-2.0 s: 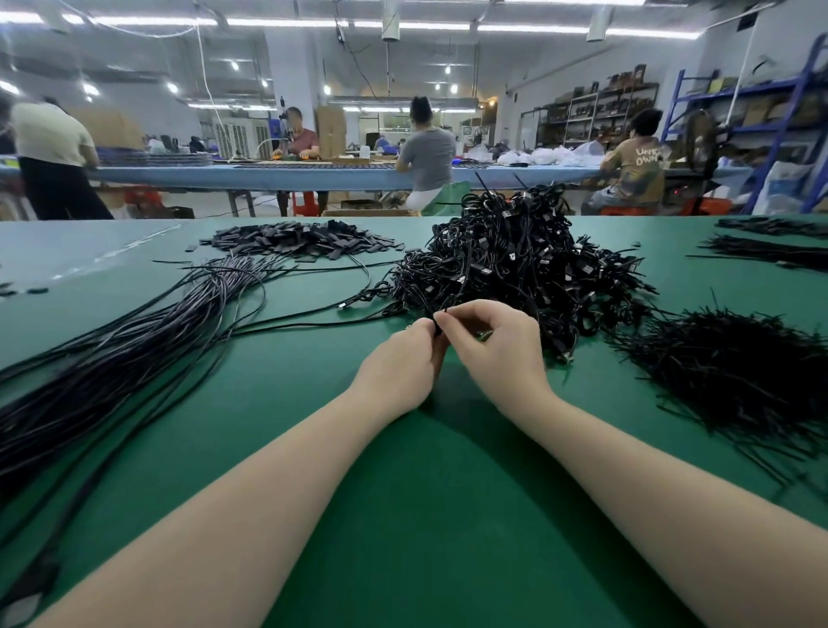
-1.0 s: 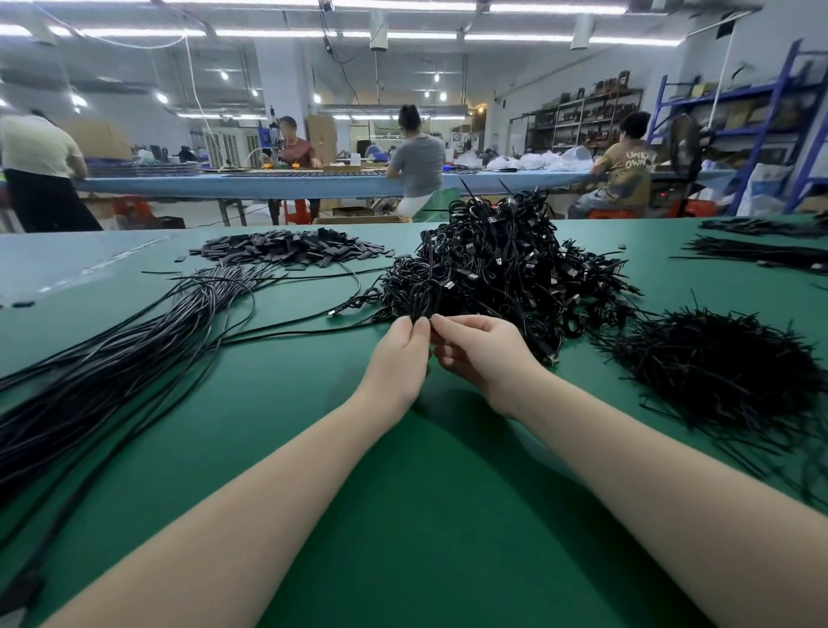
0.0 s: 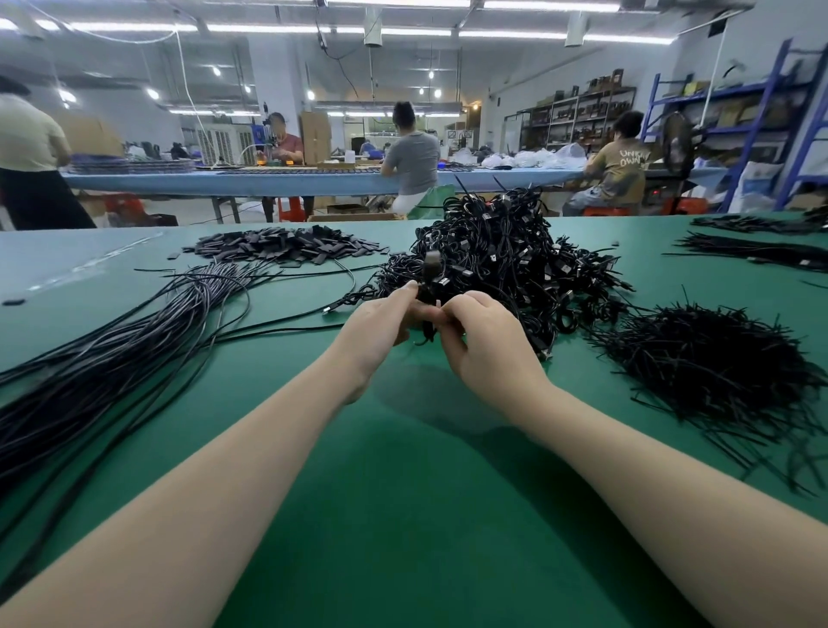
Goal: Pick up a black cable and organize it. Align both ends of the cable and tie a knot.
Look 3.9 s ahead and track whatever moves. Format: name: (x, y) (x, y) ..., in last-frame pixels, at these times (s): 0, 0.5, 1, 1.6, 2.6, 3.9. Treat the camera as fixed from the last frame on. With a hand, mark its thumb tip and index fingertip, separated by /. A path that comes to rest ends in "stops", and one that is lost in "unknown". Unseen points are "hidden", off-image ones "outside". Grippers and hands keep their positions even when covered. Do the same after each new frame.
black USB cable: (428, 308) (443, 320) (422, 328) (438, 329) (441, 316) (442, 147)
left hand: (415, 284)/(446, 314) (423, 335)/(451, 313) (425, 299)/(414, 291) (433, 334)/(442, 303) (445, 328)/(455, 299) (397, 340)/(415, 338)
right hand: (445, 314)/(447, 319) (460, 314)/(460, 312) (446, 314)/(446, 317) (449, 314)/(449, 311) (457, 312)/(457, 309) (484, 141)/(476, 128)

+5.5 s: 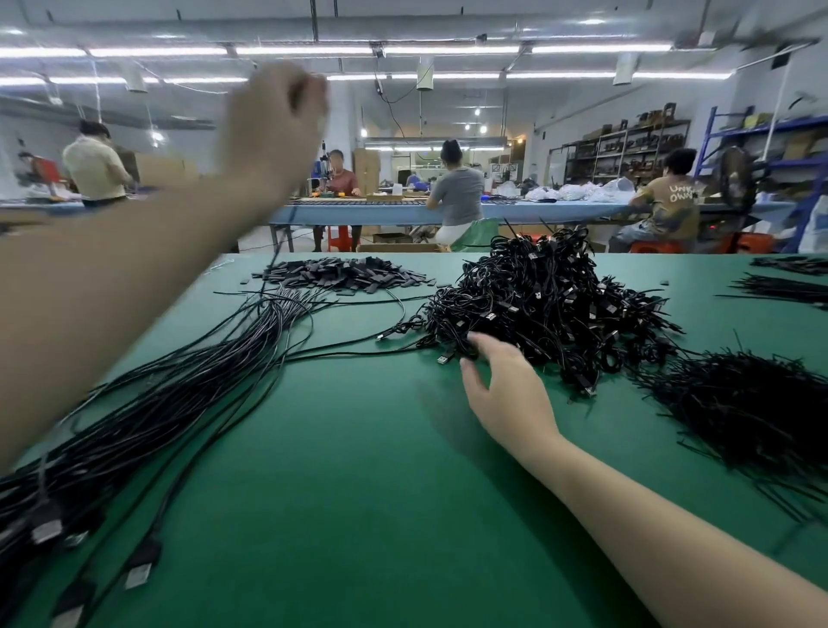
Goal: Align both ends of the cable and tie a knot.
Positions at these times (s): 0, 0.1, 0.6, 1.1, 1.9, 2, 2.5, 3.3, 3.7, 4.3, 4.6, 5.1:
black USB cable: (278, 246) (311, 328) (485, 402) (491, 424) (484, 424) (503, 395) (450, 277) (421, 281) (427, 252) (427, 285) (462, 367) (466, 369)
left hand: (312, 61)/(319, 91) (422, 149)/(426, 173) (465, 300)/(466, 302) (399, 208)/(402, 214) (439, 207)/(423, 228) (470, 277)/(474, 323) (407, 207)/(450, 226) (431, 249)/(473, 265) (429, 191)/(444, 212) (432, 232)/(450, 243) (469, 319)/(475, 332) (470, 329)/(481, 348)
right hand: (463, 358)/(468, 329) (473, 311)/(494, 269) (532, 260)/(532, 287) (483, 306)/(482, 336) (469, 344)/(494, 379) (484, 306)/(518, 340) (462, 290)/(446, 314) (456, 291)/(441, 312) (458, 341)/(459, 376) (463, 348)/(448, 366) (469, 350)/(464, 368) (477, 361)/(465, 374)

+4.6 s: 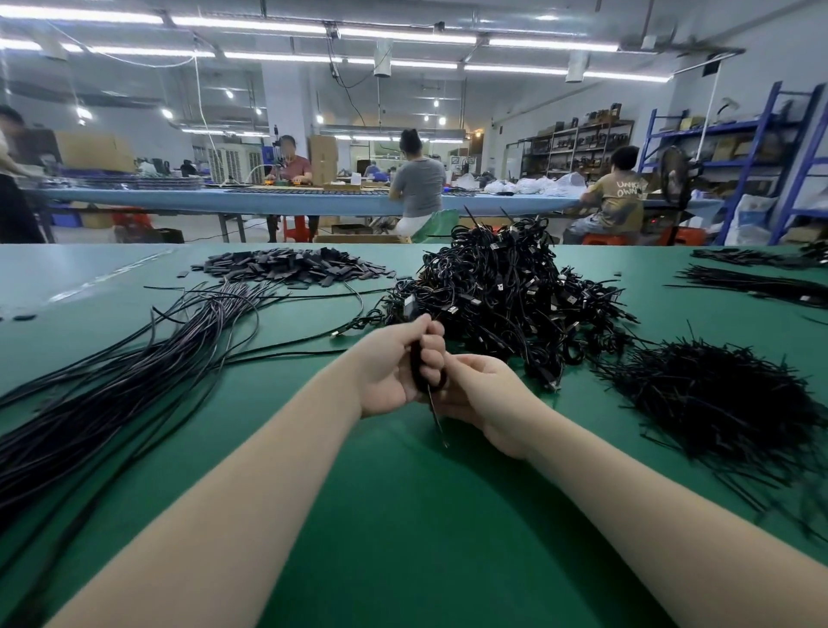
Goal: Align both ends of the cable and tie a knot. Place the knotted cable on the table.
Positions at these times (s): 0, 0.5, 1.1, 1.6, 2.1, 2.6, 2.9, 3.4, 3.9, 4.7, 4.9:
black USB cable: (422, 366) (427, 368) (432, 365) (447, 344) (452, 374) (424, 350) (423, 350) (420, 351) (424, 351) (459, 366) (468, 370)
black twist tie: hidden hidden hidden hidden hidden hidden hidden hidden (671, 289) (573, 327) (547, 337)
left hand: (429, 314)/(436, 328) (431, 324)/(442, 345) (435, 333)/(449, 356) (451, 321)/(463, 341) (432, 380)/(432, 375) (424, 354)/(408, 375) (421, 352)/(405, 380) (418, 353)/(402, 381) (418, 353)/(404, 382) (423, 365)/(426, 355) (441, 391)/(434, 371)
right hand: (430, 347)/(424, 367) (439, 359)/(426, 373) (420, 370)/(427, 364) (445, 353)/(450, 366) (451, 373)/(461, 386) (632, 333)/(687, 326) (677, 364)/(701, 347) (689, 355)/(710, 339) (675, 297)/(717, 304) (421, 342)/(434, 348) (444, 344)/(460, 347)

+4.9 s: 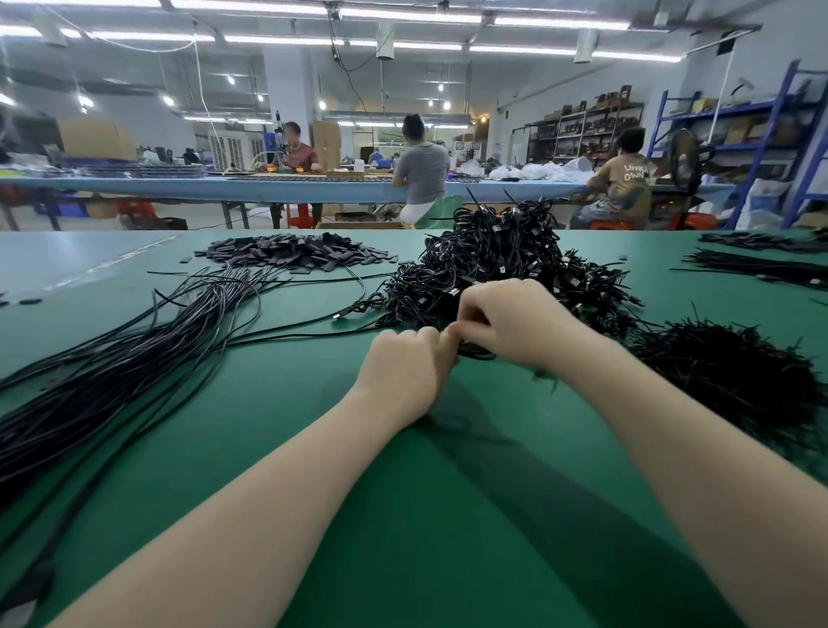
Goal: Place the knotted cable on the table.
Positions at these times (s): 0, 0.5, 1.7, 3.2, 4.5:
black USB cable: (468, 350) (490, 355) (423, 357) (448, 324) (444, 346)
black twist tie: (548, 316) (479, 342) (439, 334) (456, 327) (442, 320)
left hand: (442, 371)/(435, 351) (478, 359)/(466, 365) (429, 315)/(430, 336) (452, 338)/(437, 327) (439, 323)/(441, 324)
right hand: (444, 323)/(460, 326) (474, 333)/(480, 348) (440, 336)/(443, 342) (470, 330)/(468, 331) (443, 319)/(446, 331)

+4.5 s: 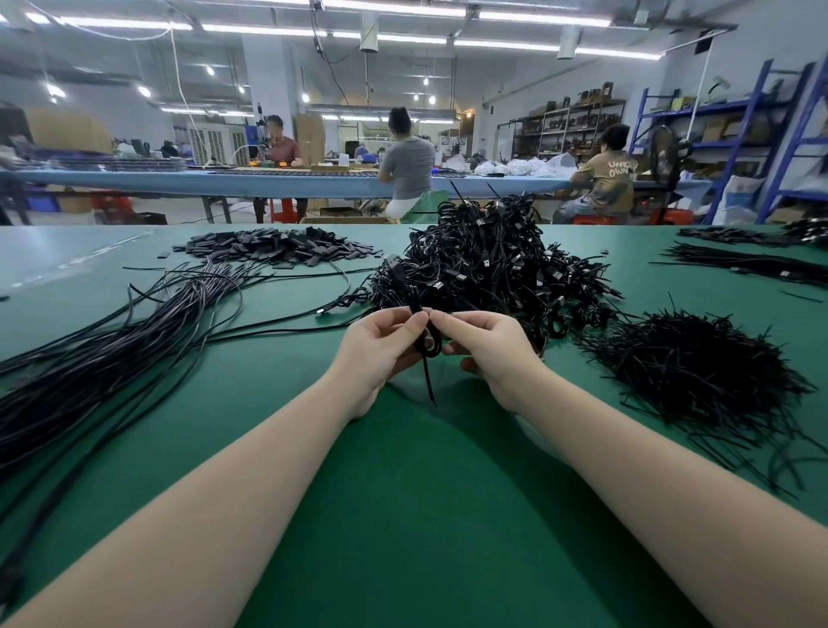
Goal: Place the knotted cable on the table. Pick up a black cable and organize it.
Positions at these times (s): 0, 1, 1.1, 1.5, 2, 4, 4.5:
black USB cable: hidden hidden hidden hidden hidden (192, 306) (548, 395)
black twist tie: (426, 312) (430, 320) (430, 321) (433, 325) (435, 326) hidden hidden
left hand: (423, 316)/(425, 316) (428, 319)/(421, 313) (427, 319)/(419, 305) (430, 314)/(426, 302) (434, 326)/(435, 335) (293, 67)/(313, 76) (419, 280)/(422, 289)
right hand: (427, 311)/(429, 323) (433, 312)/(435, 327) (429, 319)/(432, 333) (434, 321)/(437, 327) (453, 325)/(454, 332) (421, 295)/(443, 239) (511, 195)/(515, 214)

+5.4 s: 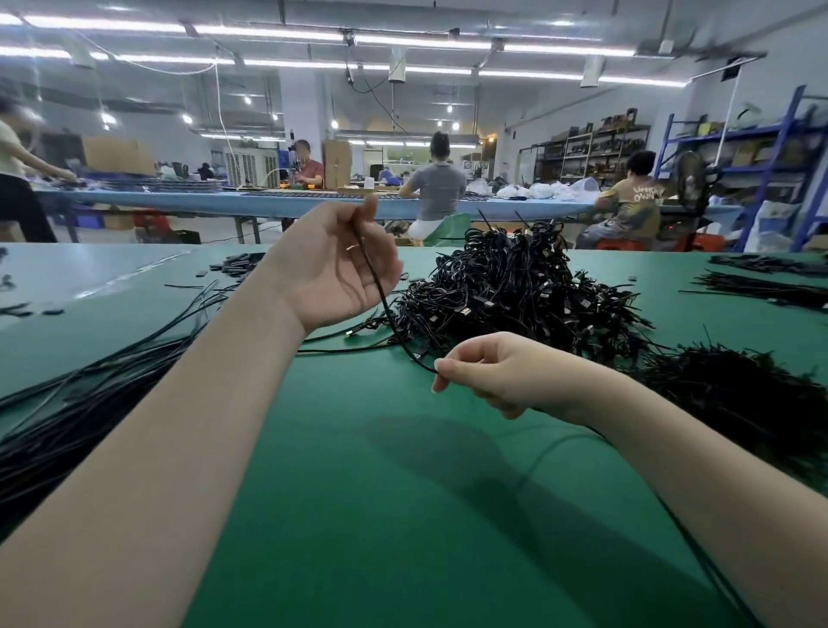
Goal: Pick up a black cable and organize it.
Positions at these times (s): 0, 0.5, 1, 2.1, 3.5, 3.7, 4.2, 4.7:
black USB cable: (433, 370) (429, 353) (417, 249) (409, 335) (449, 321) (450, 320) (449, 332) (450, 343)
left hand: (369, 205)/(382, 197) (332, 178)/(370, 191) (383, 204)/(436, 264) (463, 270)/(472, 353) (469, 265)/(497, 314) (469, 262)/(498, 302) (481, 270)/(496, 312) (463, 295)/(480, 334)
right hand: (430, 360)/(435, 392) (434, 352)/(436, 386) (416, 231)/(408, 268) (480, 254)/(488, 294) (459, 296)/(447, 297) (452, 313)/(440, 305) (450, 327)/(435, 326) (425, 355)/(444, 377)

